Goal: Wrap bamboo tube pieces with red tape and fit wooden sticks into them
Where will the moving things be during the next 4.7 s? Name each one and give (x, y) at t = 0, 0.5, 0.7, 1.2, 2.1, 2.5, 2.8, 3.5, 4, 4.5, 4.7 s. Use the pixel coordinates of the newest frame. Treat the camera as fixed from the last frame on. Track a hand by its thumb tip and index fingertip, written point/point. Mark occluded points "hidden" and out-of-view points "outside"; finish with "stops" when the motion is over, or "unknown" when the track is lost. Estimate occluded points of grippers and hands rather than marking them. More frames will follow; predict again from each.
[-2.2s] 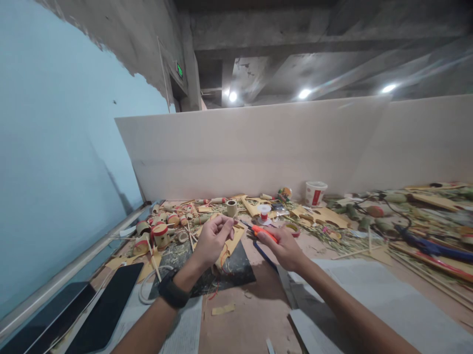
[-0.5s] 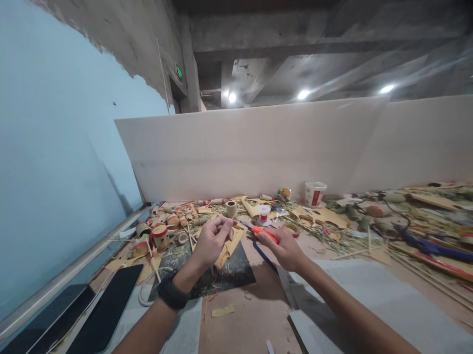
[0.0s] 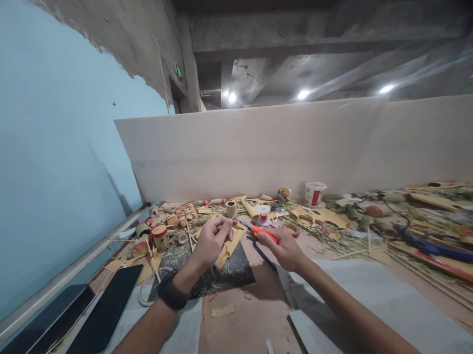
orange utility knife: (262, 233) (262, 232) (262, 232) (262, 231) (262, 232) (261, 233) (262, 233) (254, 238) (260, 234) stops
thin wooden stick: (231, 222) (230, 221) (231, 221) (231, 222) (233, 225) (233, 225) (234, 226) (222, 216) (226, 220) (231, 221) (231, 222)
left hand: (235, 219)/(235, 230) (235, 219)/(234, 230) (235, 219)/(235, 228) (237, 221)/(233, 234) (239, 222)/(235, 237) (240, 223)/(236, 237) (240, 223)/(238, 233) (222, 211)/(223, 218) (229, 217)/(231, 223) (236, 221)/(236, 229) (235, 220)/(237, 228)

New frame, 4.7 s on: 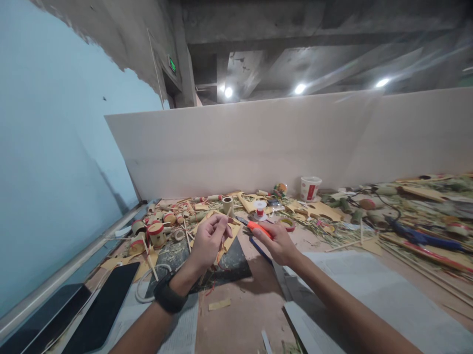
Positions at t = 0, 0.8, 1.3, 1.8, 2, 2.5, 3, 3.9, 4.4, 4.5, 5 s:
thin wooden stick: (226, 218) (226, 219) (227, 221) (227, 219) (226, 217) (225, 221) (205, 207) (226, 219) stops
left hand: (230, 216)/(232, 224) (231, 216)/(232, 226) (231, 218)/(234, 229) (230, 220)/(233, 231) (227, 221)/(232, 230) (227, 222)/(227, 239) (209, 208)/(215, 211) (228, 218)/(233, 222) stops

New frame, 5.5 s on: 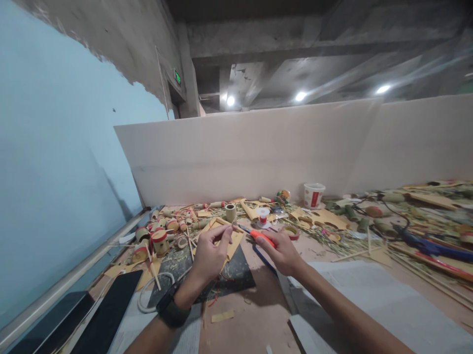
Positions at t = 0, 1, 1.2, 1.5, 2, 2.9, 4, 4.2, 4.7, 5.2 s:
thin wooden stick: (230, 227) (229, 227) (229, 229) (229, 229) (229, 228) (228, 228) (220, 226) (224, 228) (230, 234) (230, 237)
left hand: (233, 228)/(238, 232) (233, 227)/(237, 235) (234, 227)/(237, 235) (234, 228)/(237, 235) (234, 229)/(237, 235) (231, 230)/(232, 246) (226, 223)/(230, 229) (229, 225)/(234, 231) (237, 229)/(242, 233) (237, 229)/(242, 235)
right hand: (255, 237)/(259, 250) (255, 237)/(264, 251) (255, 236)/(268, 251) (255, 237)/(267, 251) (255, 237)/(267, 251) (250, 235)/(259, 251) (261, 234)/(272, 250) (258, 239)/(270, 253) (257, 239)/(265, 252) (259, 240)/(272, 253)

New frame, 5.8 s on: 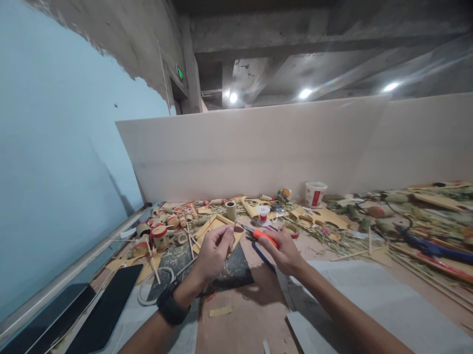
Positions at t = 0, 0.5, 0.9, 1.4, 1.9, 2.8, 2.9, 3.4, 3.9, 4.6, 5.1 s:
orange utility knife: (263, 236) (263, 236) (259, 236) (253, 232) (272, 222) (260, 236) (261, 235) (261, 236) (261, 235) (266, 231) (263, 234)
thin wooden stick: (229, 236) (229, 237) (230, 229) (226, 225) (213, 220) (225, 242) (225, 243) (225, 243) (224, 243) (216, 230) (227, 234)
left hand: (237, 226)/(242, 234) (236, 229)/(240, 239) (232, 233)/(238, 236) (227, 229)/(230, 242) (213, 213)/(216, 221) (235, 228)/(234, 235) (235, 228)/(234, 235) (236, 227)/(235, 235) (235, 227)/(236, 235) (221, 221)/(224, 230) (231, 227)/(236, 230)
right hand: (258, 237)/(269, 251) (258, 236)/(267, 251) (254, 235)/(265, 252) (248, 232)/(258, 249) (270, 219)/(275, 236) (255, 236)/(268, 248) (255, 236)/(268, 248) (255, 237)/(268, 249) (255, 236)/(267, 249) (260, 230)/(274, 245) (256, 235)/(269, 249)

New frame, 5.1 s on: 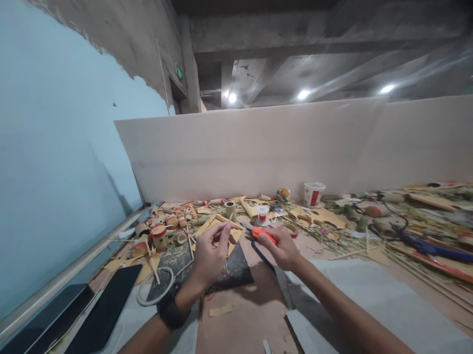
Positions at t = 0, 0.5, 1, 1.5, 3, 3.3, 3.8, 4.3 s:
left hand: (231, 227)/(235, 230) (233, 229)/(236, 233) (234, 230)/(235, 233) (232, 229)/(235, 240) (231, 228)/(230, 232) (233, 229)/(230, 235) stops

